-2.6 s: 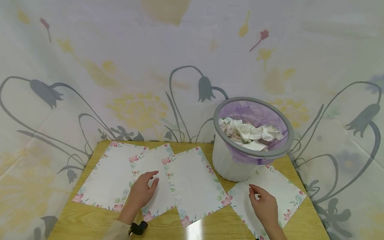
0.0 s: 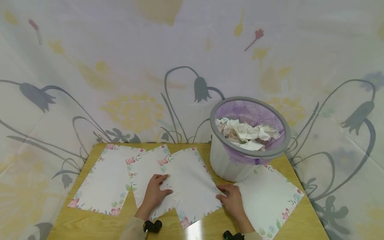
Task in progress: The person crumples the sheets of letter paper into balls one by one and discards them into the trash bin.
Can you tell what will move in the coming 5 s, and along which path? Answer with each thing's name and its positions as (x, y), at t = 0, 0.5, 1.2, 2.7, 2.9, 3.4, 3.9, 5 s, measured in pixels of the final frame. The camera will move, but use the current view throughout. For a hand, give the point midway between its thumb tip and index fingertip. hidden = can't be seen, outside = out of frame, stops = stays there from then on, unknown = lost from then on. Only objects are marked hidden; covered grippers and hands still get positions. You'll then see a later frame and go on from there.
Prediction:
left hand: (173, 182) (169, 178) (165, 174) (171, 172) (170, 171) (172, 169) (168, 168) (181, 175)
right hand: (218, 190) (221, 186) (220, 190) (219, 186) (218, 187) (215, 191) (211, 189) (214, 181)

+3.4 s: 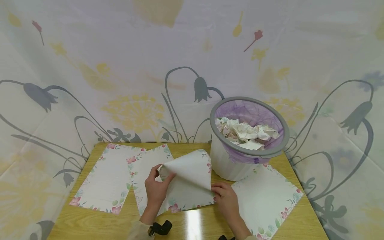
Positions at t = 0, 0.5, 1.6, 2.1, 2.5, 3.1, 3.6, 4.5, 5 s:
floral-bordered letter paper: (188, 179) (184, 180) (191, 183) (191, 185) (192, 187) (193, 189) (191, 185) (194, 185) (196, 178)
left hand: (172, 168) (168, 167) (181, 174) (181, 176) (179, 177) (178, 179) (177, 172) (181, 176) (186, 177)
right hand: (215, 190) (211, 188) (214, 180) (212, 181) (213, 181) (214, 176) (210, 180) (211, 179) (214, 175)

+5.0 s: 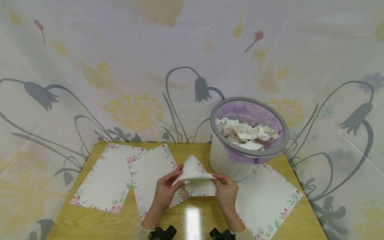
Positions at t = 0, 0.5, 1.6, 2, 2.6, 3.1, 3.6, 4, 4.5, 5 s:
floral-bordered letter paper: (196, 178) (196, 177) (192, 177) (191, 175) (194, 174) (188, 179) (193, 182) (192, 183) (196, 182) (197, 183)
left hand: (185, 177) (190, 183) (191, 183) (191, 178) (193, 174) (191, 175) (193, 179) (193, 182) (194, 184) (194, 185)
right hand: (214, 175) (211, 173) (195, 180) (194, 181) (197, 181) (195, 185) (197, 184) stops

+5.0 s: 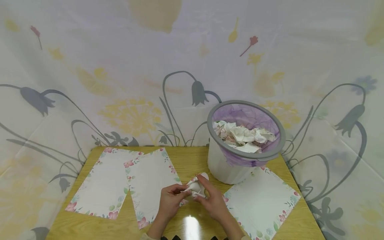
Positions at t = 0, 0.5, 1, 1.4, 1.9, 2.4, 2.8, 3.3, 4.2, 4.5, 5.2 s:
left hand: (192, 189) (192, 188) (192, 186) (193, 185) (193, 180) (195, 181) (194, 184) (193, 187) (193, 185) (193, 185) (192, 180)
right hand: (197, 186) (195, 186) (197, 187) (199, 186) (200, 188) (198, 189) (202, 184) (204, 180) (207, 178) (201, 182) (198, 187)

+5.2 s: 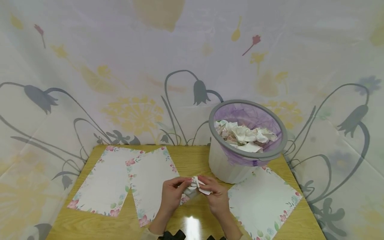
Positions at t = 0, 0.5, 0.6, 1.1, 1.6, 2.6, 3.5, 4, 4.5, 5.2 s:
right hand: (200, 186) (198, 186) (200, 185) (200, 184) (201, 183) (199, 180) (200, 182) (197, 181) (207, 175) (205, 179)

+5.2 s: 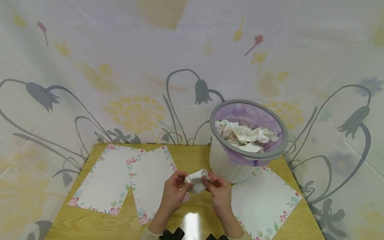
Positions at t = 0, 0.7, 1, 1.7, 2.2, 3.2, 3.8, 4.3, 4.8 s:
floral-bordered letter paper: (196, 181) (194, 181) (192, 179) (191, 181) (194, 179) (194, 180) (193, 188) stops
right hand: (205, 178) (201, 176) (197, 177) (195, 183) (200, 176) (200, 179) (205, 191) (206, 190) (202, 192)

